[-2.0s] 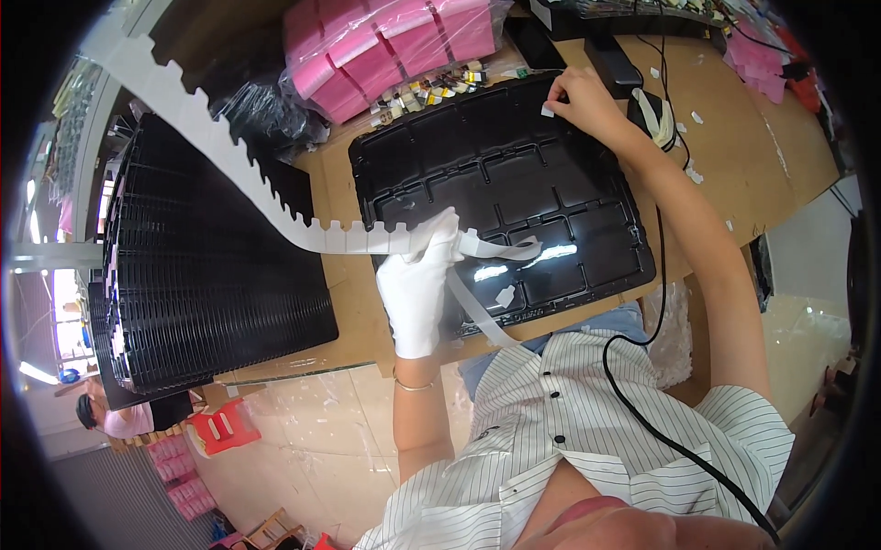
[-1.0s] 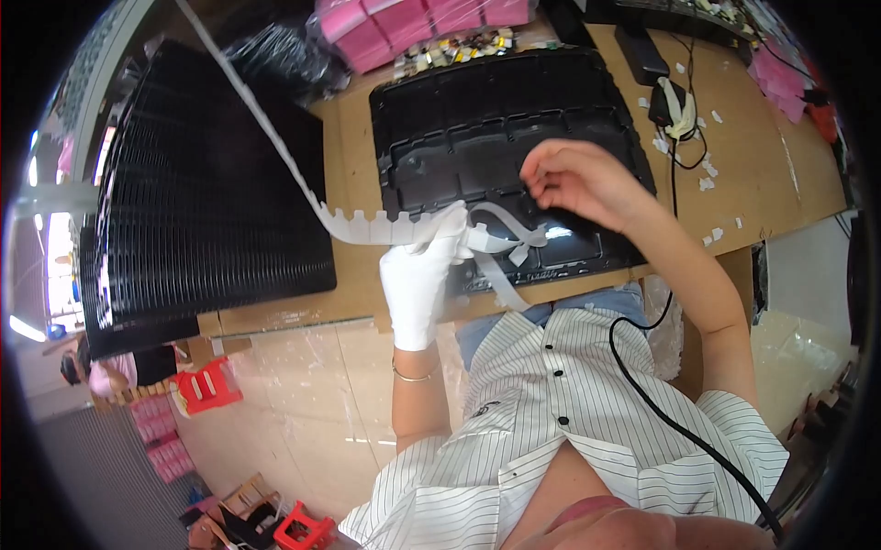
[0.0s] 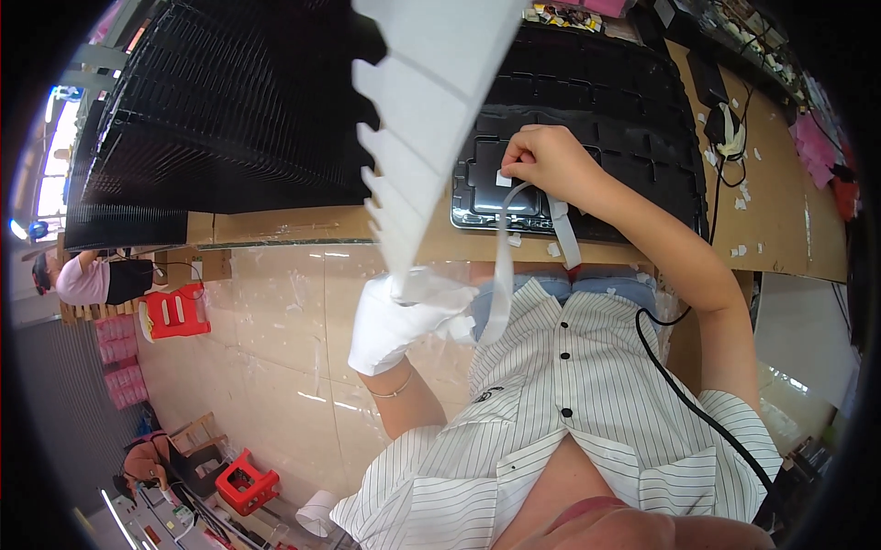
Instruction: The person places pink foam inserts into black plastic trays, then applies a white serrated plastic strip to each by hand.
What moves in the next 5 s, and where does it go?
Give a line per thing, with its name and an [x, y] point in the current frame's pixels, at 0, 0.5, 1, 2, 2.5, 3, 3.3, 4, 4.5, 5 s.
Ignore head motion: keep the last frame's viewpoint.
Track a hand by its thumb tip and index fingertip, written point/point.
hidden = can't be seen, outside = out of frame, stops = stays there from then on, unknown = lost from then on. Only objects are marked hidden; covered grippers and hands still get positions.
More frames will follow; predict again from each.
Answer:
white serrated plastic strip: [413, 192] [405, 202] [463, 185] [594, 148] [597, 143] [542, 154] [464, 178] [667, 156] [694, 126] [692, 123]
small white tab: [504, 179] [503, 179] [581, 207] hidden hidden hidden hidden hidden hidden hidden
left hand: [454, 299]/[454, 285] [454, 294]/[453, 281] [504, 257]/[498, 248] [579, 209]/[566, 202] [587, 223]/[571, 208] [544, 239]/[533, 223] [497, 232]/[492, 227] [617, 222]/[591, 158] [647, 167]/[620, 159] [652, 185]/[638, 173]
right hand: [506, 169]/[509, 163] [506, 170]/[513, 166] [575, 195]/[567, 193] [666, 228]/[667, 221] [687, 255]/[695, 255] [572, 213]/[566, 203] [557, 218]/[558, 213] [625, 268]/[638, 243] [680, 221]/[682, 209] [686, 229]/[678, 206]

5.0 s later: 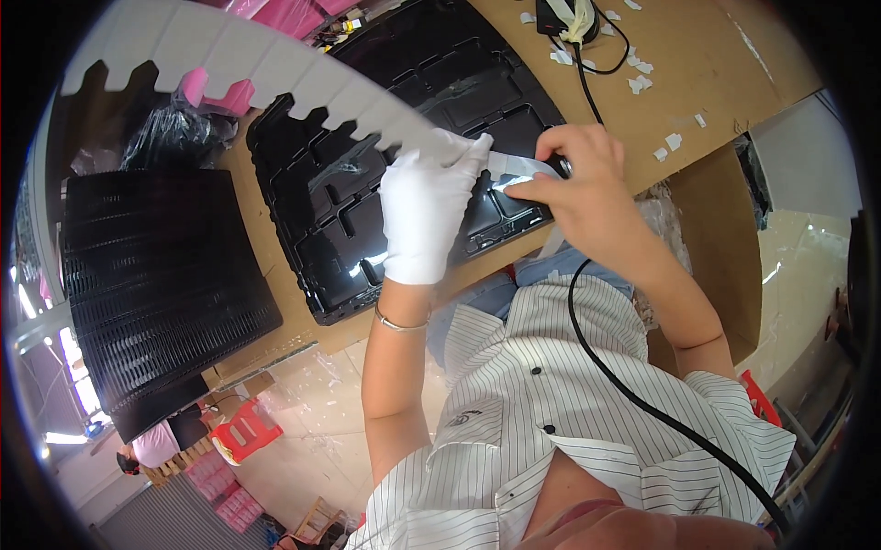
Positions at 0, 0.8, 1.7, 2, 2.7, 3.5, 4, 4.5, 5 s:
white serrated plastic strip: [379, 113] [242, 155] stops
pink foam insert: hidden hidden [246, 38] [284, 46] [373, 141] [392, 151] [398, 151] [398, 155] [391, 153]
left hand: [492, 156]/[466, 155] [325, 199]/[328, 179] [296, 15]/[284, 6] [289, 65]/[280, 50] [326, 236]/[281, 225] [336, 153]/[327, 130] [288, 150]/[296, 142] [336, 212]/[321, 199] [326, 250]/[292, 234]
right hand: [561, 180]/[532, 161] [298, 2]/outside [240, 15]/outside outside [542, 145]/[537, 101] [407, 88]/[403, 74] [450, 29]/[450, 26] [502, 118]/[489, 90] [549, 118]/[538, 56]

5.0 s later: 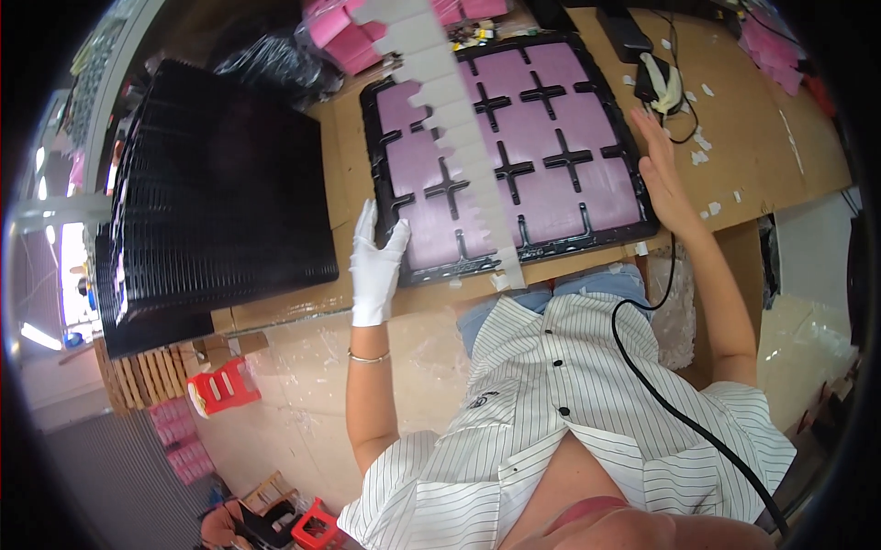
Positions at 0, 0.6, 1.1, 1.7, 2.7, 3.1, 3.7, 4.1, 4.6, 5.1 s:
white serrated plastic strip: [464, 137] [464, 137] [464, 137] [464, 137] [429, 167] [349, 182] [303, 184] [326, 167] [334, 165] [334, 162]
black plastic tray: [505, 158] [247, 165] [143, 211] [115, 227] stops
pink foam insert: [505, 155] [246, 162] [141, 212] [113, 221] [113, 221] hidden hidden hidden hidden hidden
small white tab: hidden hidden hidden hidden hidden hidden [404, 178] [419, 115] [421, 114] [420, 126]
left hand: [408, 223]/[372, 200] [114, 310]/[99, 294] [102, 302]/[96, 305] [143, 230]/[118, 200] [462, 214]/[455, 222] [411, 208]/[407, 205] [347, 184]/[350, 186] [359, 180]/[362, 183] stops
right hand: [631, 167]/[633, 116] [701, 172]/[695, 128] [663, 180]/[661, 144] [646, 189]/[640, 149] [515, 246]/[512, 230] [472, 250]/[464, 229] [416, 165]/[412, 156] [419, 110]/[423, 104] [421, 108]/[425, 101] [418, 121]/[426, 113]

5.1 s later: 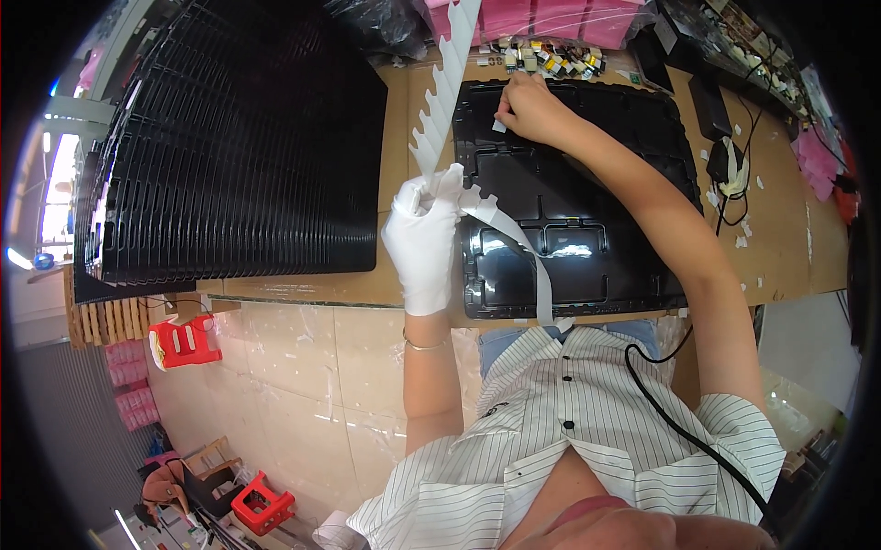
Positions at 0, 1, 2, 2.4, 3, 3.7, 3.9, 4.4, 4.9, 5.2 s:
white serrated plastic strip: [434, 137] [527, 146] [439, 130] [436, 120] [465, 181] [464, 209] [426, 222] [445, 215] [452, 212] [459, 212]
small white tab: hidden hidden hidden hidden hidden [512, 282] [513, 266] [517, 253] [516, 257] [520, 267]
left hand: [456, 173]/[450, 177] [541, 175]/[532, 173] [541, 179]/[531, 176] [542, 180]/[531, 175] [527, 231]/[513, 223] [471, 258]/[464, 253] [443, 256]/[437, 256] [451, 261]/[442, 257] [455, 259]/[447, 254] [463, 256]/[455, 251]
right hand: [499, 119]/[509, 115] [572, 200]/[568, 209] [644, 121]/[651, 123] [655, 128]/[656, 127] [549, 250]/[549, 250] [527, 291]/[526, 285] [524, 270]/[520, 263] [516, 247]/[524, 241] [522, 252]/[527, 249] [522, 267]/[528, 261]

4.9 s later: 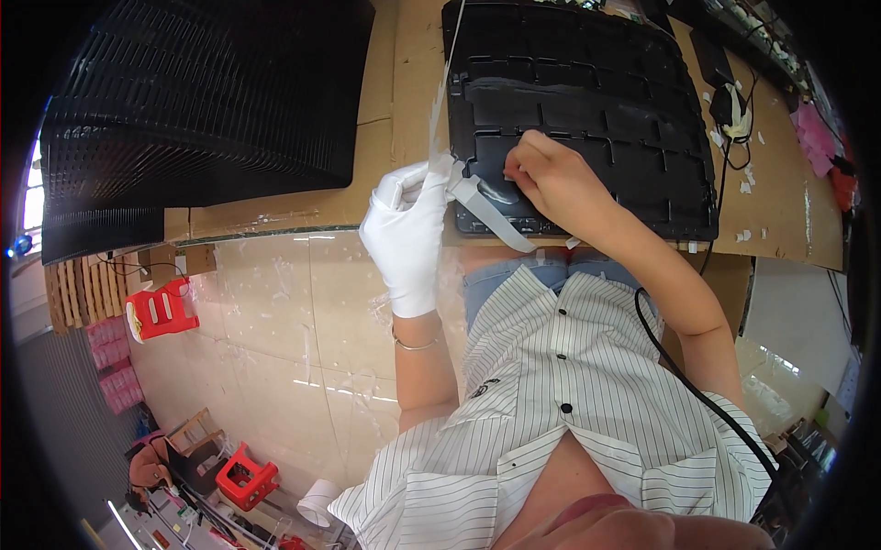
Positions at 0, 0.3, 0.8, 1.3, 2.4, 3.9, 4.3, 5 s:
white serrated plastic strip: [435, 131] [451, 131] [455, 139] [575, 134] [616, 114] stops
left hand: [439, 170]/[429, 166] [448, 167]/[438, 163] [453, 170]/[444, 165] [545, 182]/[530, 187] [596, 172]/[575, 163] [588, 166]/[572, 165] stops
right hand: [515, 169]/[520, 166] [515, 185]/[522, 179] [516, 177]/[523, 168] [591, 198]/[578, 193] [673, 195]/[681, 190] [680, 191]/[678, 182] [674, 193]/[683, 194] [673, 190]/[680, 192]

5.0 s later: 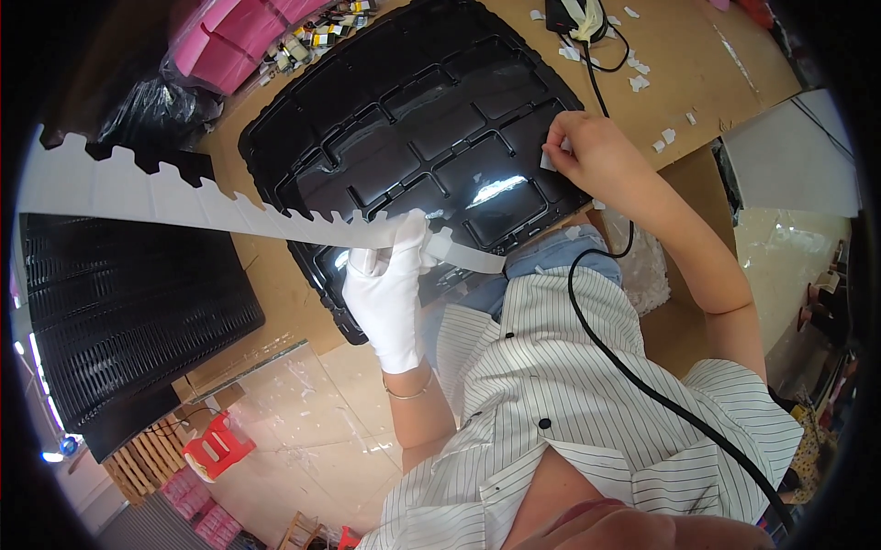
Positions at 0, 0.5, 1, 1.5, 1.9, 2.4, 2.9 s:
white serrated plastic strip: [296, 228] [285, 240] [316, 105] stops
pink foam insert: hidden hidden hidden hidden outside outside [293, 9]
small white tab: [546, 161] [668, 153] hidden hidden hidden hidden hidden
left hand: [409, 215]/[404, 216] [410, 225]/[401, 225] [472, 277]/[470, 250] [394, 222]/[367, 190] [335, 155]/[321, 130] outside [337, 2]/outside
right hand: [549, 148]/[560, 143] [669, 147]/[667, 149] [663, 230]/[672, 227] outside outside outside outside

